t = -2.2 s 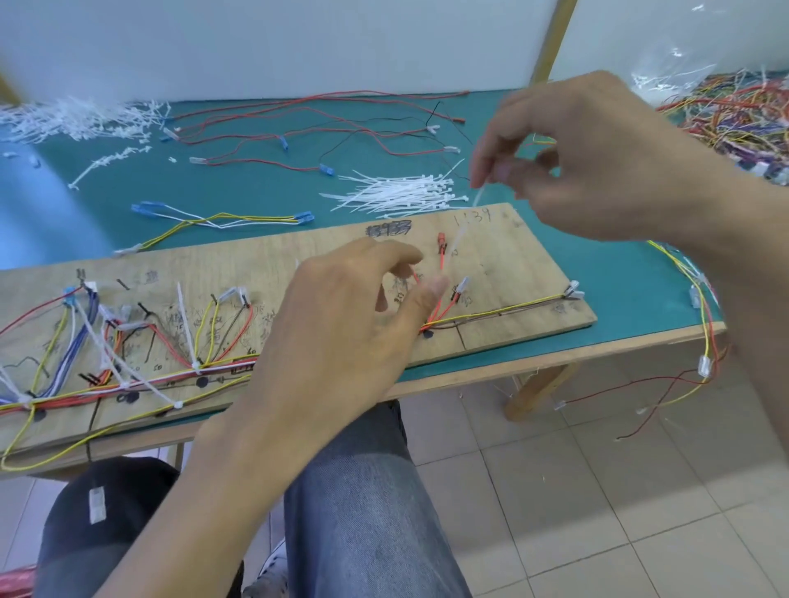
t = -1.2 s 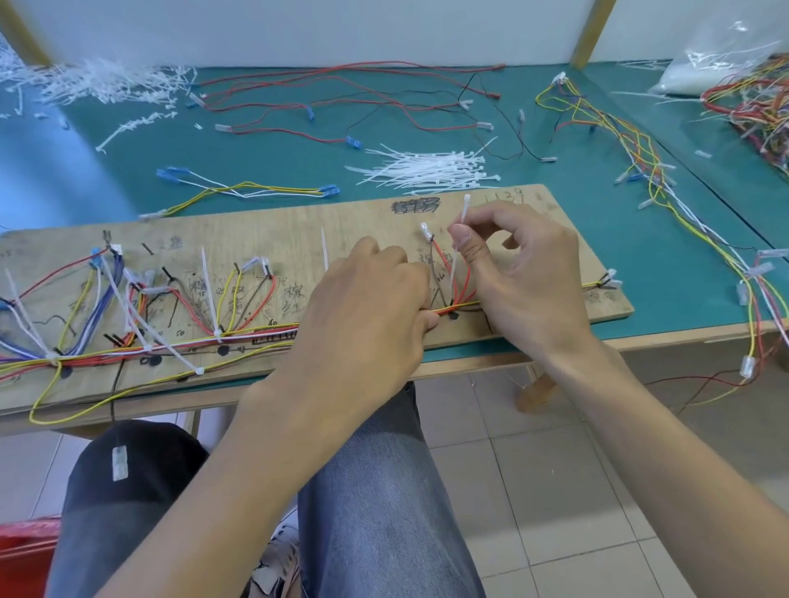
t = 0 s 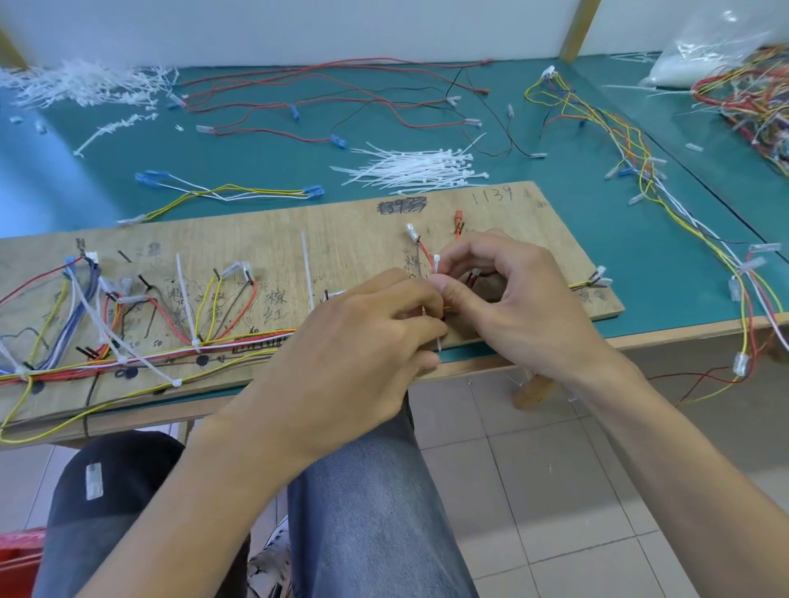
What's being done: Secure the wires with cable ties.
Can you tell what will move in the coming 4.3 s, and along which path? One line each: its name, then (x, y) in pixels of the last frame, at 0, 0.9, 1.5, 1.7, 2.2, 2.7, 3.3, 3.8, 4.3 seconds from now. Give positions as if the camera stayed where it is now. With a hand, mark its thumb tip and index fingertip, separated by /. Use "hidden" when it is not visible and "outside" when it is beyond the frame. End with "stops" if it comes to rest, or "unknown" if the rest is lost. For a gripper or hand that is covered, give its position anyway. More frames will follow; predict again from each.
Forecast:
white cable tie: (438, 302) (436, 296) (435, 300) (434, 301) (434, 302) (418, 277) (432, 283) stops
left hand: (433, 351)/(434, 338) (445, 291)/(380, 271) (446, 286)/(387, 266) (446, 285)/(385, 268) (444, 285)/(385, 267) (435, 273)/(430, 286) (431, 248)/(431, 261) (424, 253)/(433, 265) (435, 228)/(432, 239)
right hand: (433, 282)/(436, 278) (438, 295)/(435, 282) (437, 297)/(435, 296) (437, 296)/(434, 295) (437, 297)/(433, 301) (429, 307)/(429, 296) (435, 291)/(432, 305) (435, 307)/(436, 301) (432, 312)/(435, 307)

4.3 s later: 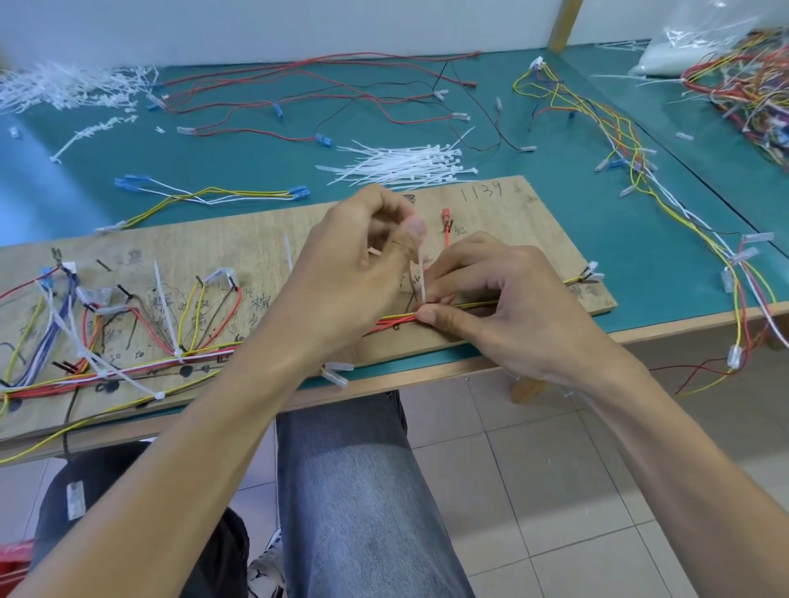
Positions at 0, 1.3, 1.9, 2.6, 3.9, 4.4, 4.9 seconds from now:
white cable tie: (422, 279) (420, 270) (420, 270) (420, 270) (419, 256) (413, 233) (395, 232)
left hand: (421, 227)/(419, 238) (430, 300)/(404, 298) (397, 319)/(394, 310) (426, 296)/(397, 301) (391, 305)/(393, 299) (421, 274)/(395, 262) (403, 292)/(391, 288)
right hand: (422, 313)/(424, 308) (529, 298)/(538, 290) (569, 275)/(550, 287) (568, 282)/(576, 290) (492, 304)/(477, 262) (473, 268)/(443, 257) (438, 243)/(430, 202)

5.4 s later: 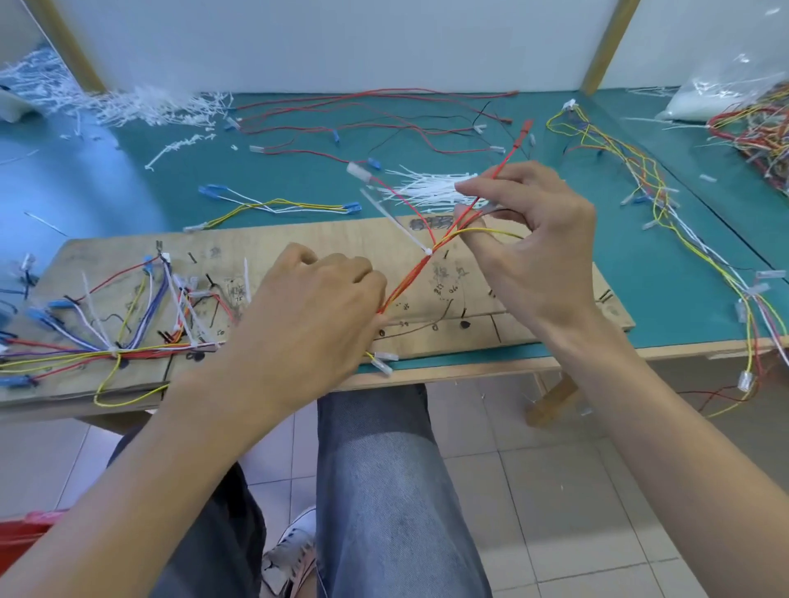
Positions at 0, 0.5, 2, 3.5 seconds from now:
white cable tie: (398, 223) (454, 201) (541, 230) hidden
multicolored wire harness: (265, 330) (241, 290) (387, 331) (375, 330)
left hand: (389, 309)/(374, 306) (347, 252)/(340, 256) (406, 340)/(397, 317) (312, 364)/(293, 317)
right hand: (464, 219)/(464, 185) (430, 293)/(464, 240) (474, 301)/(477, 303) (422, 306)/(415, 211)

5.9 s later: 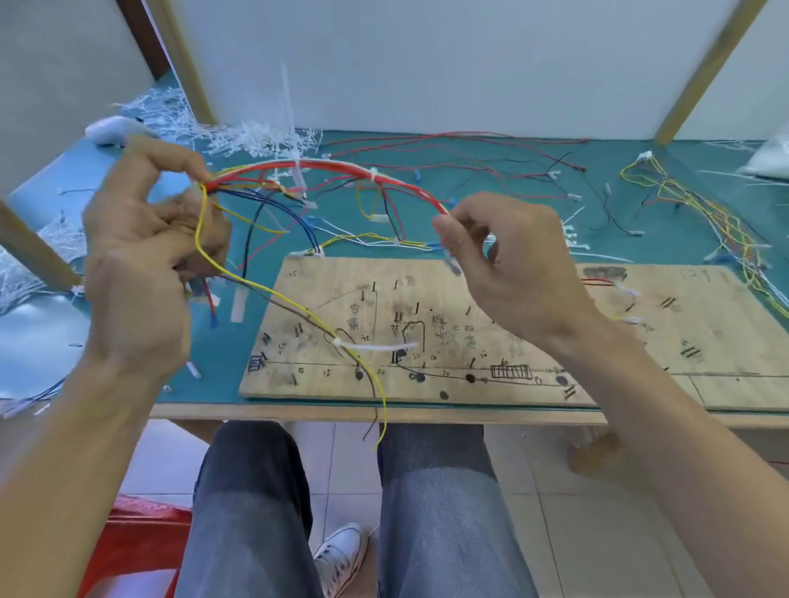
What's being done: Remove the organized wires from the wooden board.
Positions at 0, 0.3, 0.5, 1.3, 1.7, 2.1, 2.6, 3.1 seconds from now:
multicolored wire harness: (374, 176) (308, 71) (195, 13) (154, 100) (197, 116) (230, 185) (246, 195) (239, 197)
right hand: (444, 217)/(453, 245) (408, 3)/(408, 66) outside (326, 199)/(323, 216) (328, 271)/(331, 289) (325, 271)/(329, 288) stops

